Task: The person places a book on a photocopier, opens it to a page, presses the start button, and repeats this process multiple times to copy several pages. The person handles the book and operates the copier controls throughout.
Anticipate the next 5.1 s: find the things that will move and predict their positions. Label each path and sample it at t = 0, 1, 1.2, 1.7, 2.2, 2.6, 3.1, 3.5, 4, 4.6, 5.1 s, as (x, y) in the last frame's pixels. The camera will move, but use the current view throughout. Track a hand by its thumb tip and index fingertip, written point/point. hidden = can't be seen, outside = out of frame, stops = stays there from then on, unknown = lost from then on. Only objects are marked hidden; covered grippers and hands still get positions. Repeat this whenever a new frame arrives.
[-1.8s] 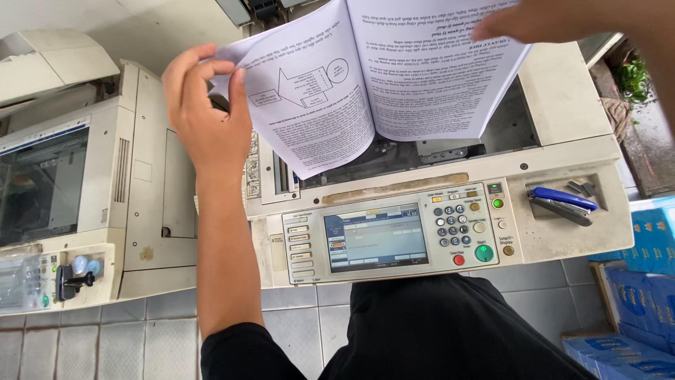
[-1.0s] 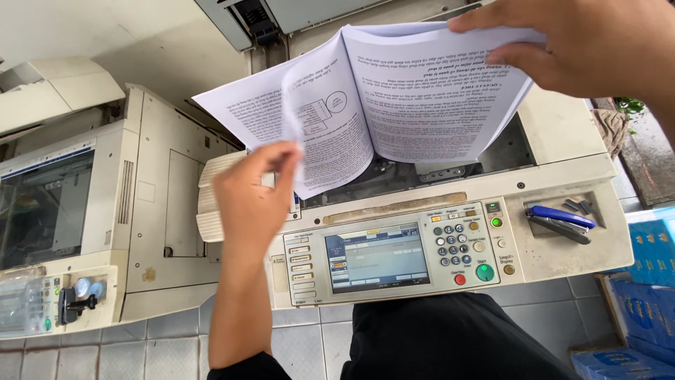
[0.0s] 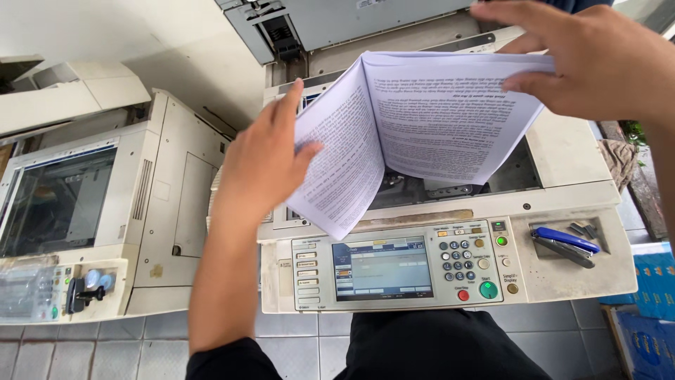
white paperback book: (378, 125) (321, 162) (325, 167) (324, 166) (320, 144) (318, 142) (318, 141) (319, 141) (319, 142) (318, 141) (323, 134)
left hand: (323, 147)/(302, 91) (251, 214)/(262, 200) (265, 229)/(276, 209) (352, 184)/(325, 149) (344, 157)/(316, 127) (345, 157)/(316, 124) (345, 158)/(317, 125) (345, 155)/(321, 126) (335, 142)/(319, 122) (335, 142)/(312, 119) (337, 139)/(313, 115)
right hand: (504, 82)/(479, 7) (406, 189)/(387, 179) (406, 217)/(392, 179) (400, 196)/(406, 167) (386, 171)/(395, 145) (387, 169)/(393, 144) (386, 172)/(394, 143) (374, 144)/(377, 145) (376, 151)/(385, 151) (376, 151)/(393, 142) (378, 149)/(397, 136)

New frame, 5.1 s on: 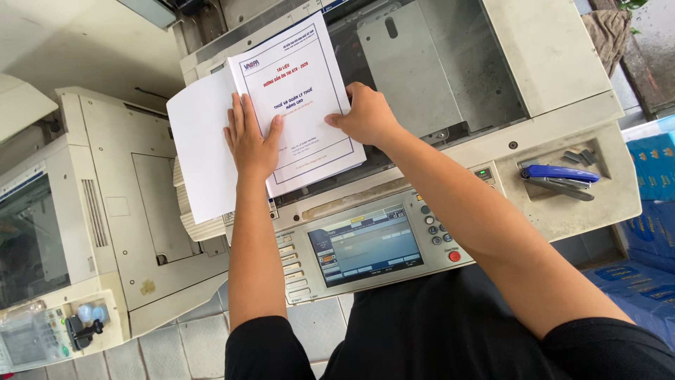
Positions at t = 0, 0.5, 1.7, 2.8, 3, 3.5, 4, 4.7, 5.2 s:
white paperback book: (262, 118) (264, 114) (260, 120) (259, 128) (269, 122) (344, 100) (352, 89) (350, 95) (354, 104)
left hand: (280, 118)/(244, 95) (281, 115)/(244, 91) (287, 114)/(242, 88) (285, 122)/(242, 93) (297, 122)/(251, 91) (382, 94)/(329, 61) (391, 73)/(336, 42) (387, 76)/(337, 48) (385, 75)/(340, 56)
right hand: (329, 121)/(349, 96) (331, 118)/(348, 97) (479, 235)/(491, 276) (478, 240)/(484, 277) (476, 238)/(479, 275) (473, 241)/(474, 273) (475, 237)/(475, 268) (480, 236)/(474, 264) (474, 238)/(476, 266)

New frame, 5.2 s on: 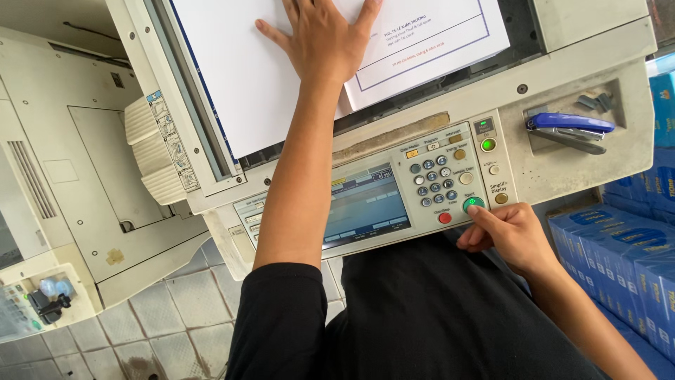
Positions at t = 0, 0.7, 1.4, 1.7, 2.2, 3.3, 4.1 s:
white paperback book: (337, 44) (328, 42) (327, 42) (318, 45) (286, 77) (168, 105) (166, 87)
left hand: (378, 4)/outside (371, 0)/outside outside (356, 129)/(330, 82) (315, 133)/(281, 114) outside outside
right hand: (474, 209)/(474, 239) (471, 211)/(475, 243) (474, 214)/(492, 245) (478, 210)/(483, 238) (349, 129)/(326, 97) outside outside

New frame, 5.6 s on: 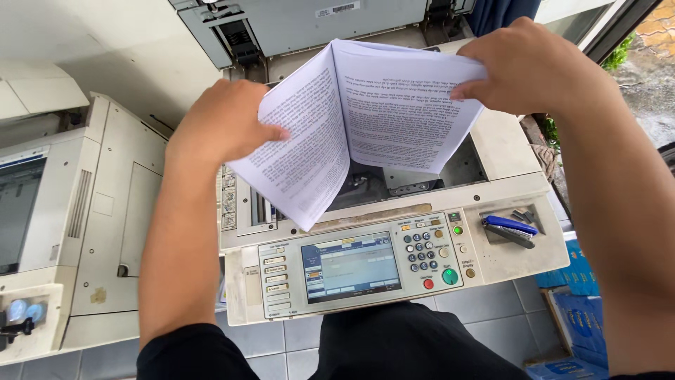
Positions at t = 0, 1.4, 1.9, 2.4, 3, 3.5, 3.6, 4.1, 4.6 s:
white paperback book: (346, 116) (306, 176) (293, 157) (289, 150) (291, 147) (292, 148) (293, 145) (299, 143) (296, 140)
left hand: (285, 139)/(262, 117) (318, 198)/(290, 168) (302, 170)/(278, 144) (298, 157)/(271, 133) (303, 154)/(275, 128) (303, 152)/(276, 127) (302, 151)/(276, 127) (305, 147)/(279, 126) (306, 145)/(278, 121)
right hand: (456, 93)/(456, 62) (379, 215)/(388, 167) (364, 177)/(377, 145) (358, 175)/(369, 144) (361, 171)/(371, 144) (360, 170)/(368, 139) stops

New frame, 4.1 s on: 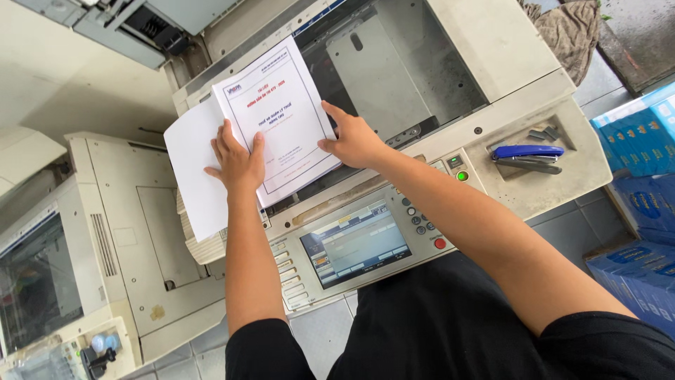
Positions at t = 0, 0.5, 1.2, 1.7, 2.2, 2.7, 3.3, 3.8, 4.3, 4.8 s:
white paperback book: (249, 137) (245, 135) (248, 141) (249, 144) (249, 149) (269, 142) (342, 103) (336, 91) (328, 97) (329, 102)
left hand: (261, 135)/(224, 121) (261, 132)/(221, 116) (267, 127)/(224, 113) (267, 128)/(224, 114) (266, 130)/(227, 115) (290, 126)/(249, 108) (370, 86)/(321, 63) (368, 76)/(315, 54) (358, 80)/(306, 60) (354, 80)/(304, 61)
right hand: (322, 144)/(327, 100) (321, 146)/(324, 101) (456, 228)/(474, 264) (465, 226)/(468, 259) (466, 230)/(474, 260) (463, 230)/(467, 257) (466, 231)/(469, 260) (471, 229)/(471, 259) (479, 221)/(497, 252) (475, 224)/(497, 249)

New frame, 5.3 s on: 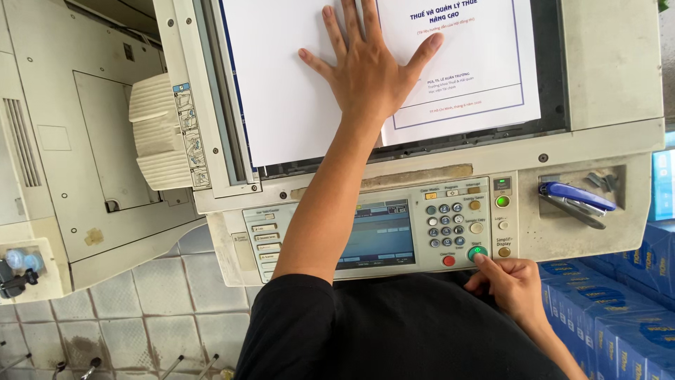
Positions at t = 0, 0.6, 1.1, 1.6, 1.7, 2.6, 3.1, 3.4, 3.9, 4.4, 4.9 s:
white paperback book: (376, 61) (376, 62) (375, 61) (374, 116) (371, 118) (352, 159) (345, 120) (344, 111) (378, 127) (399, 154) (398, 157)
left hand: (436, 48)/outside (433, 48)/outside (417, 95)/(374, 6) (389, 157)/(374, 109) (382, 154)/(364, 112) (130, 179)/(52, 202) (131, 164)/(77, 177) (115, 191)/(110, 210) (310, 185)/(292, 156) (577, 131)/(574, 72) (261, 156)/(204, 86)
right hand: (479, 257)/(475, 281) (482, 259)/(493, 290) (489, 273)/(492, 300) (411, 194)/(416, 151) (397, 191)/(398, 143) unknown

